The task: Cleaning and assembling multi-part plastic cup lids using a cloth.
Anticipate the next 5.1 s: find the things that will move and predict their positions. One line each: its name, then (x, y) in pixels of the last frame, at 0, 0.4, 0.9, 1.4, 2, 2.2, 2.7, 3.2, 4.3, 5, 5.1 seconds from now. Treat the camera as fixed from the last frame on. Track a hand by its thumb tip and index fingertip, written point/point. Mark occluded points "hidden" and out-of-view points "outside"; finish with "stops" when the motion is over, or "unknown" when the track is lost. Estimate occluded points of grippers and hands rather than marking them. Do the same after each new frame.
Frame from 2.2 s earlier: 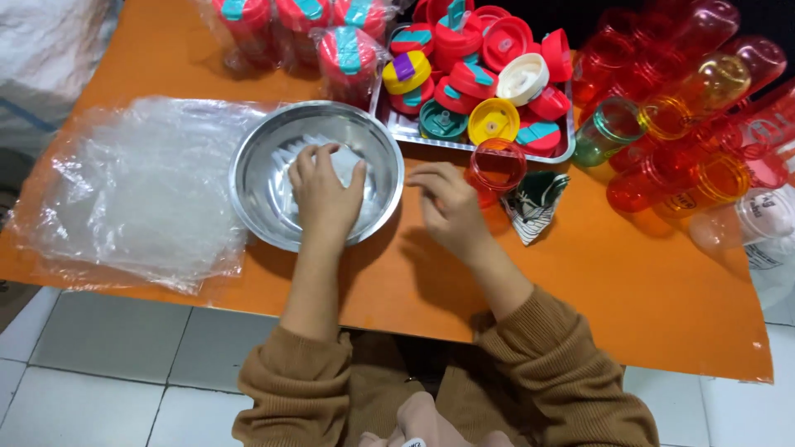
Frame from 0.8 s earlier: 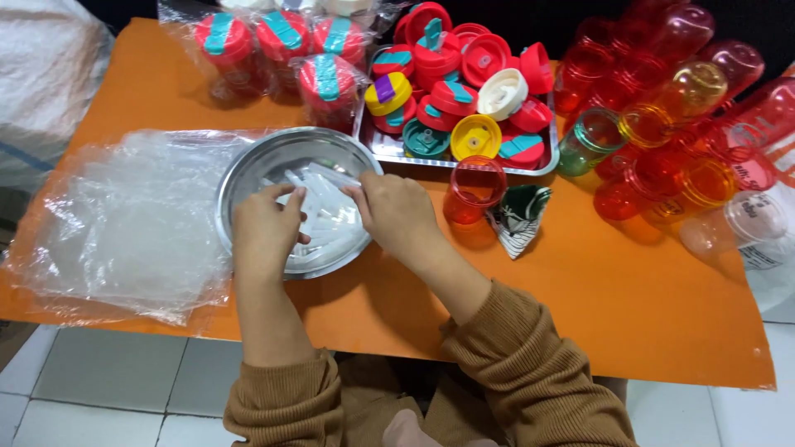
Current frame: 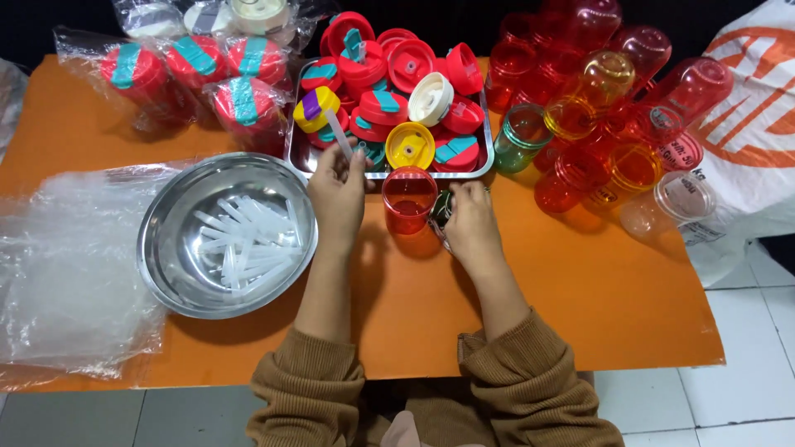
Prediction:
translucent plastic straw: (338, 133) (334, 146) (394, 184) (390, 184) (423, 187) hidden hidden hidden (423, 196) (417, 179) (435, 178)
green and white patterned cloth: (442, 214) (441, 219) (409, 200) (405, 209) (399, 236) (431, 215) (423, 218) (431, 207) (431, 235) (397, 243) (402, 243)
left hand: (360, 153)/(355, 142) (354, 168)/(349, 150) (390, 203)/(405, 228) (372, 195)/(389, 228) (413, 222)/(396, 246) (416, 216)/(411, 247) (418, 213)/(405, 243) (412, 208)/(409, 232) (415, 207)/(419, 204) (406, 209)/(408, 235) (418, 220)/(417, 232)
right hand: (456, 205)/(452, 189) (459, 213)/(458, 209) (414, 188)/(401, 176) (438, 196)/(403, 181) (402, 199)/(385, 197) (454, 186)/(435, 184) (439, 192)/(429, 183) (443, 183)/(435, 171) (448, 196)/(429, 173) (406, 199)/(392, 191) (427, 199)/(410, 192)

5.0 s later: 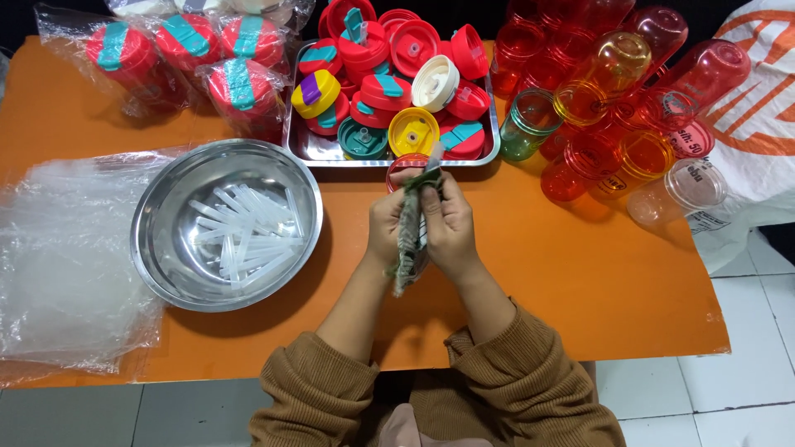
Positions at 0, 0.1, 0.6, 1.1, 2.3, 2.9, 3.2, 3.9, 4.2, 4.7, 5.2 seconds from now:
translucent plastic straw: (431, 163) (450, 163) (446, 167) (442, 172) (395, 180) (418, 183) (438, 165) (425, 165) (441, 172) (459, 194) hidden
green and white patterned cloth: (411, 230) (416, 229) (447, 208) (407, 231) (420, 213) (465, 213) (440, 233) (434, 233) (436, 210) (478, 191) (462, 194)
left hand: (419, 195)/(419, 221) (431, 206)/(428, 219) (442, 203)/(421, 233) (416, 192)/(416, 218) (393, 175)/(397, 170) (442, 197)/(450, 187) (437, 198)/(442, 204) (429, 189)/(429, 217) (429, 189)/(438, 198) (452, 211)/(453, 215) (449, 217)/(443, 230)
right hand: (421, 184)/(405, 175) (442, 184)/(424, 177) (480, 168)/(458, 167) (429, 192)/(417, 185) (440, 191)/(432, 176) (499, 182)/(484, 149) (450, 179)/(417, 181) (415, 192)/(409, 171) (436, 177)/(425, 161) (489, 162)/(471, 163) (498, 158)/(482, 164)

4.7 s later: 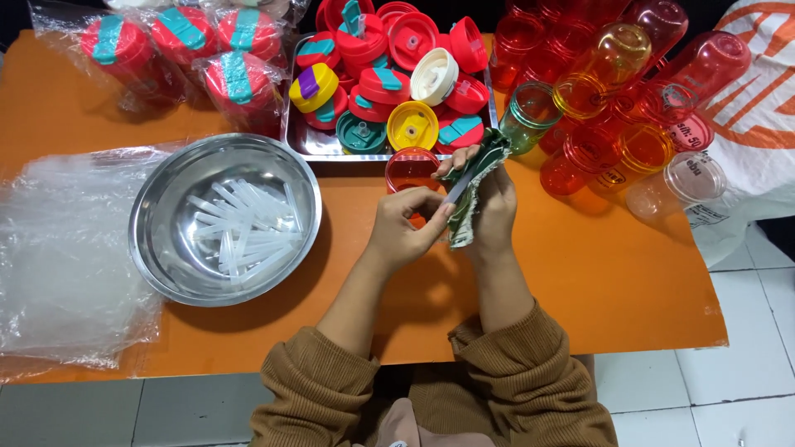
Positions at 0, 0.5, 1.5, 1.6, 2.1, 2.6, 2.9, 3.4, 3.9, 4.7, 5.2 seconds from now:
translucent plastic straw: (457, 189) hidden hidden hidden (395, 169) (396, 163) (407, 166) (424, 171) hidden hidden hidden
green and white patterned cloth: (476, 186) (460, 190) (456, 185) (467, 183) (435, 187) (443, 189) (412, 203) (407, 216) (413, 213) (463, 199) (454, 220)
left hand: (450, 206)/(451, 210) (447, 212)/(441, 225) (448, 206)/(437, 214) (441, 201)/(445, 213) (396, 165)/(402, 171) (384, 169)/(411, 171) (425, 182)/(418, 213) (440, 194)/(428, 211) (438, 211)/(436, 197) (458, 233)/(442, 246) (438, 238)/(423, 249)
right hand: (487, 157)/(469, 158) (496, 152)/(480, 158) (465, 169)/(445, 167) (486, 163)/(467, 159) (455, 185)/(453, 186) (472, 166)/(488, 142) (429, 181)/(424, 154) (424, 180)/(403, 164) (434, 179)/(420, 162) (486, 166)/(471, 176) (447, 200)/(431, 172)

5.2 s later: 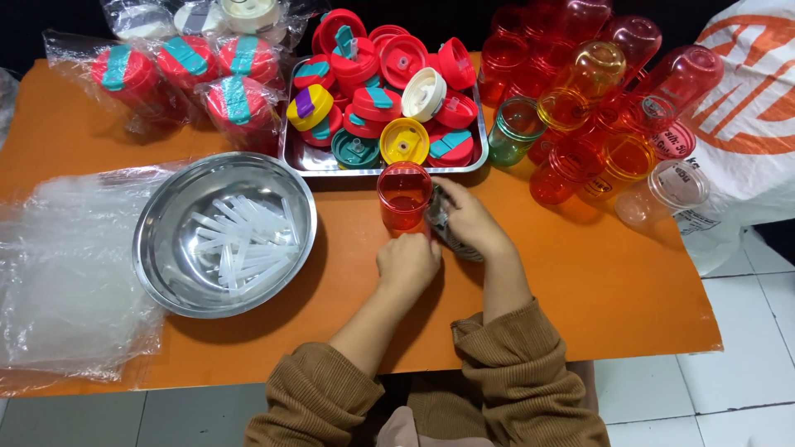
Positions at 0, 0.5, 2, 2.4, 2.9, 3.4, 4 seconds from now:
translucent plastic straw: hidden hidden hidden hidden (454, 162) (441, 195) (423, 241)
green and white patterned cloth: (447, 226) (421, 233) (467, 232) (467, 232) (467, 232) (467, 232) (450, 234)
red lid with teal flap: (456, 110) (456, 110) (461, 95) (457, 109) (456, 120) (460, 169) (407, 172)
translucent red cup: (405, 197) (376, 201) (371, 188) stops
left hand: (434, 245)/(420, 257) (402, 243)/(380, 247) (445, 188)/(442, 155) (445, 184)/(442, 154) (454, 169)/(443, 156) (461, 192)/(453, 165) (369, 165)/(393, 157)
right hand: (442, 208)/(426, 181) (420, 215)/(399, 194) (446, 138)/(445, 112) (446, 136)/(445, 129) (473, 142)/(472, 135) (498, 160)/(486, 163) (437, 228)/(452, 208)

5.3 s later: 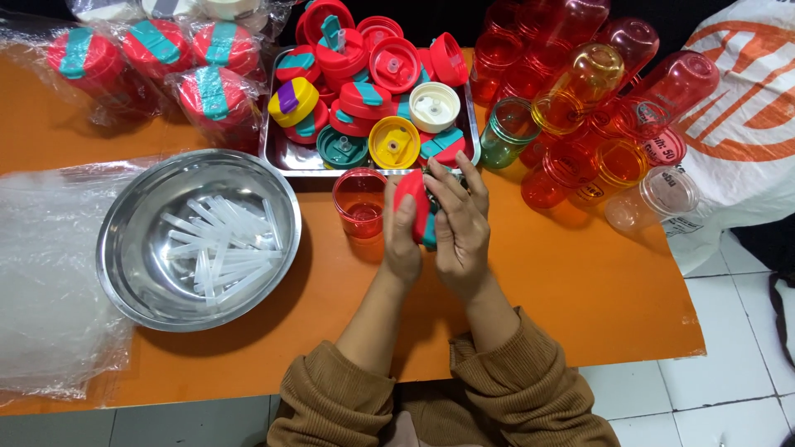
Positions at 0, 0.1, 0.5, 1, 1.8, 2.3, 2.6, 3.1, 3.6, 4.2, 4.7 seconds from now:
green and white patterned cloth: (434, 199) (436, 198) (424, 197) (432, 212) (429, 210) (414, 227) (439, 199) (423, 200) (420, 186) stops
red lid with teal flap: (417, 209) (417, 211) (408, 209) (407, 196) (390, 202) (383, 200) (393, 206) (389, 193) (404, 213) (406, 213) (399, 211)
left hand: (413, 198)/(427, 188) (415, 202)/(432, 193) (372, 208)/(408, 192) (353, 195)/(391, 180) (351, 202)/(371, 173) (337, 196)/(371, 166) (347, 201)/(372, 180) (354, 199)/(386, 186) (379, 204)/(409, 187) (390, 208)/(413, 187) (370, 199)/(397, 182)
right hand: (441, 214)/(424, 178) (442, 221)/(424, 179) (426, 226)/(402, 190) (405, 262)/(378, 225) (419, 222)/(404, 212) (401, 247)/(384, 234) (434, 222)/(420, 200) (391, 259)/(372, 228) (430, 225)/(418, 185) (425, 225)/(411, 183) (407, 230)/(386, 193)

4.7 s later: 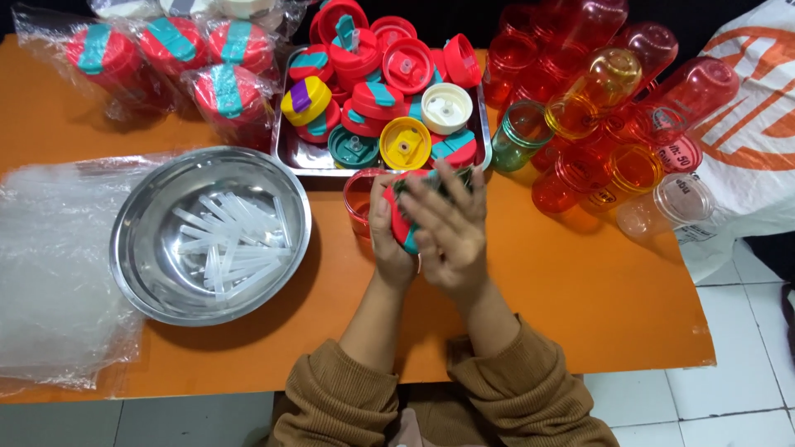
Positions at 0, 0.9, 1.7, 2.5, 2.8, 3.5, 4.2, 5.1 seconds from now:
green and white patterned cloth: (430, 190) (431, 185) (430, 215) (448, 195) (417, 201) (438, 232) (477, 230) (437, 239)
red lid with teal flap: (410, 215) (413, 216) (398, 203) (422, 219) (398, 188) (408, 196) (426, 210) (403, 207)
left hand: (382, 203)/(409, 186) (399, 209)/(423, 188) (351, 206)/(380, 177) (406, 204)/(440, 188) (351, 194)/(368, 173) (411, 203)/(378, 165) (439, 223)/(408, 172) (372, 212)/(378, 172)
right hand: (419, 235)/(399, 197) (438, 221)/(428, 186) (436, 224)/(414, 210) (440, 225)/(432, 200) (398, 238)/(400, 212) (423, 220)/(424, 220) (459, 212)/(443, 200) (420, 243)/(415, 226)

